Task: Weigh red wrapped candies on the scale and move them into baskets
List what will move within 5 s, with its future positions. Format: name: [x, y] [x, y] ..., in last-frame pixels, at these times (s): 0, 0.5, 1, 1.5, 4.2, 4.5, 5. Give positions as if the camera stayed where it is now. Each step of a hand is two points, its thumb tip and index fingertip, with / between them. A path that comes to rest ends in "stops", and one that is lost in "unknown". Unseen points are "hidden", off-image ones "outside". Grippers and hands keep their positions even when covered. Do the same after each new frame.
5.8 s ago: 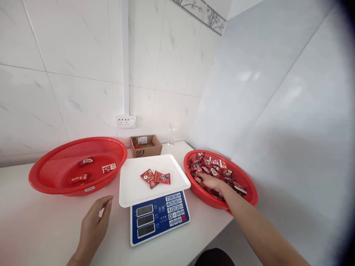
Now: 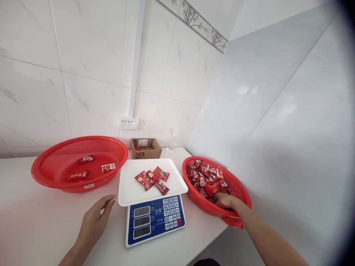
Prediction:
small orange-red candy: hidden hidden hidden hidden hidden [212, 168] [150, 189]

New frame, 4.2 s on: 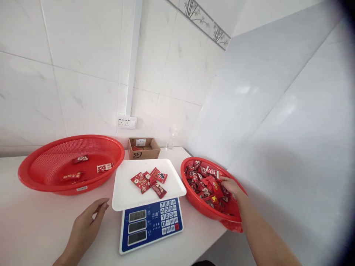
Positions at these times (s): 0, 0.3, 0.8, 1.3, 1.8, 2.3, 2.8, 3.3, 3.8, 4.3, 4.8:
red candy packet with black and white lettering: [159, 175] [159, 175] [159, 175] [159, 176] [192, 169] hidden hidden hidden hidden hidden hidden
small orange-red candy: hidden [211, 170] [146, 193] stops
small orange-red candy: hidden hidden hidden hidden hidden hidden [215, 167] [158, 183] [156, 183] stops
right hand: [220, 182]/[216, 179] [213, 170]/[210, 166] [156, 187]/[151, 182] [160, 182]/[158, 174] [190, 172]/[189, 165] [218, 179]/[215, 176] [215, 169]/[212, 165] [159, 182]/[158, 176] [144, 190]/[140, 181] [135, 197]/[132, 187] [186, 206]/[186, 205]

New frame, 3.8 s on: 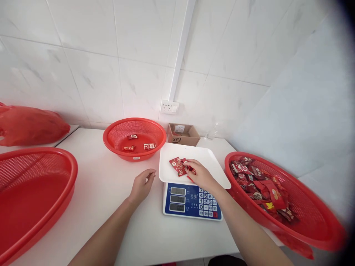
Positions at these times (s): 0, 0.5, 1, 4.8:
right hand: [185, 170]/[182, 162] [178, 174]/[175, 165] [232, 198]/[230, 197] unknown

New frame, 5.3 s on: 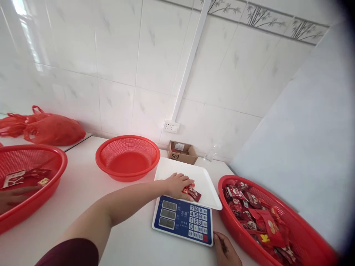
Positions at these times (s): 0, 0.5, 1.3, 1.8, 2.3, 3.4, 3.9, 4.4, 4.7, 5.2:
red candy packet with round flower pattern: [174, 177] [180, 170] [126, 166] stops
dark red candy bar: [194, 194] [194, 194] [198, 188] hidden hidden hidden hidden hidden hidden hidden
large red snack packet: hidden hidden hidden hidden hidden [263, 217] [252, 197] [243, 179] [191, 180] [185, 182]
small dark red candy packet: hidden hidden hidden hidden hidden hidden hidden hidden [202, 187] [188, 170]
left hand: [194, 202]/[195, 182] [185, 173]/[180, 171] [199, 191]/[196, 178] [187, 170]/[185, 170] [141, 174]/[141, 172] [153, 197]/[154, 194] [153, 198]/[155, 195] [153, 196]/[155, 195] [150, 192]/[153, 192] [150, 191]/[153, 192]

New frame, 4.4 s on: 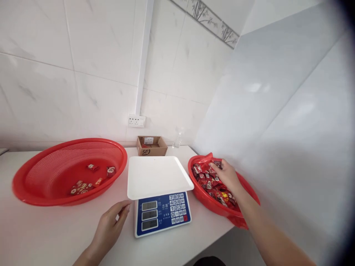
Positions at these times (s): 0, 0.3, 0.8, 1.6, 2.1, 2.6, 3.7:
large red snack packet: [204, 159] [166, 173] [160, 177] [151, 170] [152, 170] [155, 170] [155, 170]
small dark red candy packet: hidden [176, 177] [161, 165] [157, 168] [152, 182] stops
left hand: [128, 208]/[131, 204] [124, 205]/[127, 202] [124, 204]/[127, 202] [121, 202]/[124, 201] [122, 202]/[125, 201] [123, 203]/[126, 202] [125, 203]/[124, 200]
right hand: [210, 164]/[210, 162] [172, 175]/[172, 172] [156, 165]/[158, 166] [150, 172]/[151, 166] [154, 174]/[153, 170] [153, 181]/[149, 178] unknown

